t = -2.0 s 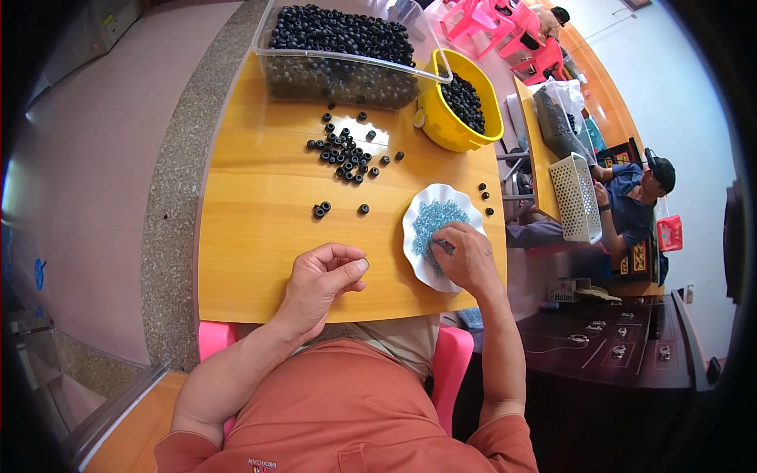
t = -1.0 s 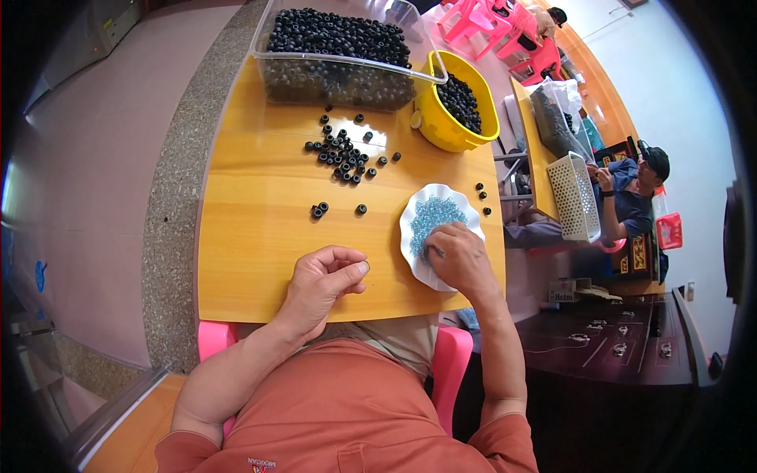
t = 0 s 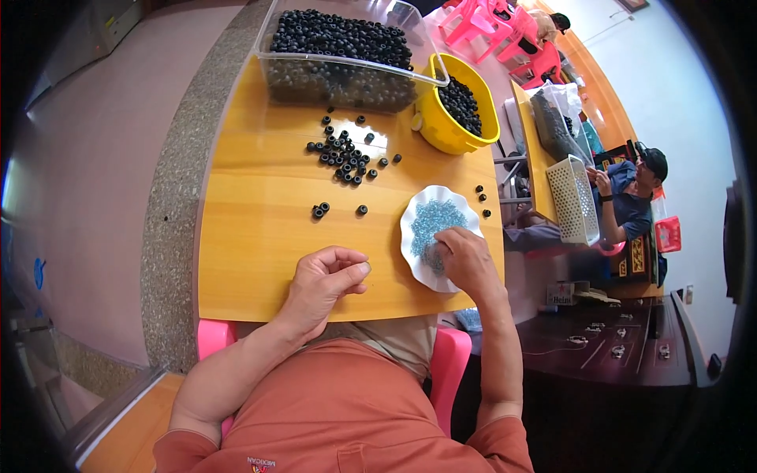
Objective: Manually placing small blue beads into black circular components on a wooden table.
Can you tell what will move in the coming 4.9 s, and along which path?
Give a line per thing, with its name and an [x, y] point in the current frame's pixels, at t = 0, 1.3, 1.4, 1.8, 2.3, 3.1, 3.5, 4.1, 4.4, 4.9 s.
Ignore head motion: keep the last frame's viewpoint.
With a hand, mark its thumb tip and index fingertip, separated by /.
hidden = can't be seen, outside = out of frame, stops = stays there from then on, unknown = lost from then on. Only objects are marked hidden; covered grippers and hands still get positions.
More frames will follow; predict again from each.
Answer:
small translucent blue bead: hidden [393, 289] [393, 291] [390, 290] [390, 292] [390, 294] [388, 285] [425, 252] [418, 269] [412, 281]
left hand: [364, 267]/[364, 262] [386, 291]/[383, 287] [385, 292]/[381, 288] [384, 292]/[380, 288] [384, 291]/[381, 287] [384, 294]/[380, 290] [384, 283]/[380, 282] [419, 255]/[422, 250] [413, 270]/[415, 264] [406, 283]/[408, 278]
right hand: [444, 247]/[441, 241] [396, 295]/[404, 290] [395, 297]/[402, 291] [391, 298]/[396, 290] [393, 301]/[396, 292] [405, 293]/[406, 286] [452, 269]/[457, 262] [452, 273]/[455, 266] [419, 279]/[424, 270] [411, 285]/[415, 280]

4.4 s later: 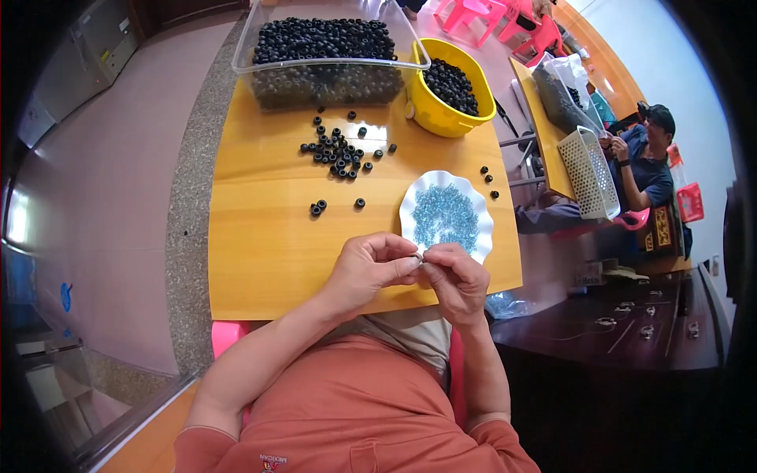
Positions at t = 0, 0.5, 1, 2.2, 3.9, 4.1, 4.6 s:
small translucent blue bead: [420, 258] [414, 271] [414, 276] [390, 242] stops
left hand: [413, 259]/[417, 253] [406, 272]/[409, 268] [405, 277]/[408, 272] [381, 247]/[385, 239] [381, 253]/[385, 247] [382, 252]/[387, 247] unknown
right hand: [424, 268]/[426, 258] [414, 275]/[418, 270] [415, 282]/[413, 275] [397, 190]/[399, 179] [375, 155]/[373, 145] [359, 148]/[358, 140] [350, 148]/[352, 140]

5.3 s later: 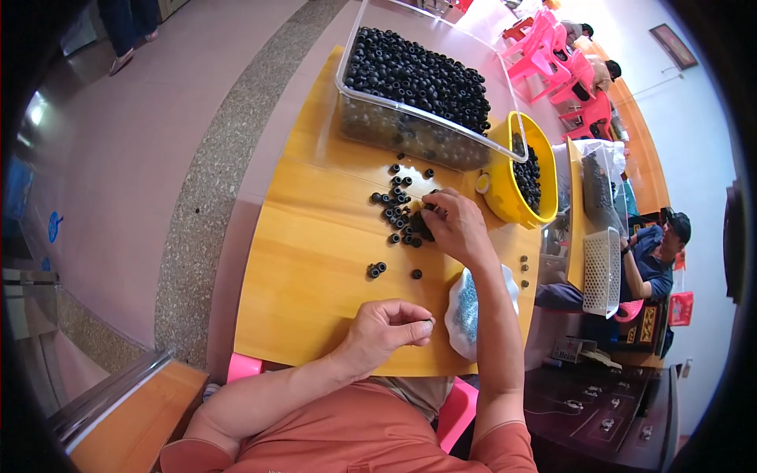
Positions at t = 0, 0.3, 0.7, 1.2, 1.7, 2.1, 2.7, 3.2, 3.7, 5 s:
black ring-shaped component: hidden hidden hidden [429, 218] [442, 291] [431, 310] [430, 312] [429, 313] [427, 315] [427, 319]
right hand: [426, 213]/[427, 199] [415, 205]/[415, 195] [408, 208]/[410, 200] [430, 228]/[429, 217] [443, 296]/[445, 291] [434, 315]/[436, 309] [431, 315]/[435, 310] [427, 324]/[431, 311] [411, 329]/[430, 312] [417, 323]/[440, 314]

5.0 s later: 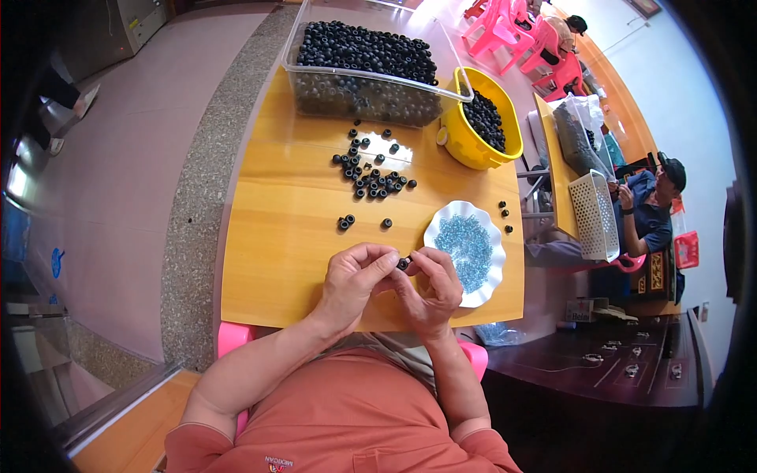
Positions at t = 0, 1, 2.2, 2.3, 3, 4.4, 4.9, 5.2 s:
black ring-shaped component: [403, 264] [405, 267] [407, 272] [408, 272] [490, 213] hidden hidden hidden
black ring-shaped component: [387, 223] [387, 223] [387, 223] [387, 223] [387, 223] [387, 223] [390, 240] [394, 252]
left hand: [391, 257]/[397, 256] [394, 262]/[398, 263] [398, 267]/[400, 268] [398, 266]/[400, 268] [397, 264]/[399, 267] [392, 258]/[397, 263] [377, 242]/[379, 242] [389, 254]/[391, 251]
right hand: [395, 271]/[414, 256] [396, 271]/[408, 259] [398, 278]/[411, 264] [399, 278]/[412, 264] [480, 217]/[493, 209] [397, 232]/[396, 218] [392, 249]/[397, 236] [392, 263]/[398, 249]

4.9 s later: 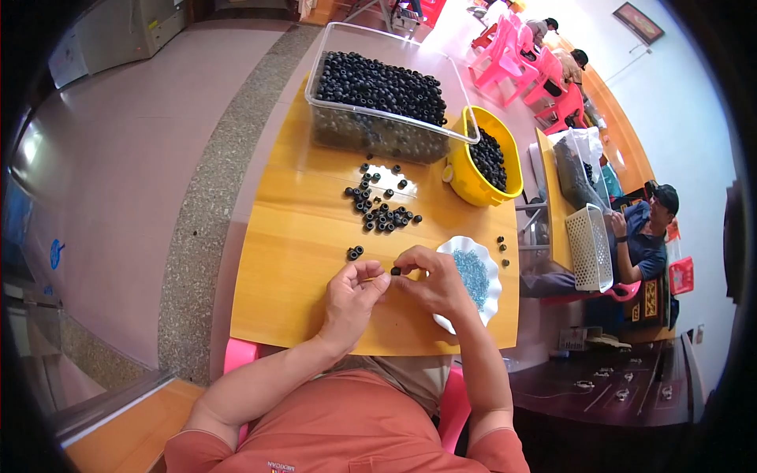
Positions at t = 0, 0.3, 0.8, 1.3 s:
black ring-shaped component: [396, 271] [401, 283] [405, 291] [408, 294]
left hand: [383, 272]/[384, 272] [394, 284]/[395, 281] [393, 283]/[397, 284] [397, 289]/[395, 283]
right hand: [396, 279]/[401, 267] [396, 292]/[402, 279] [395, 297]/[401, 283] [394, 302]/[400, 287]

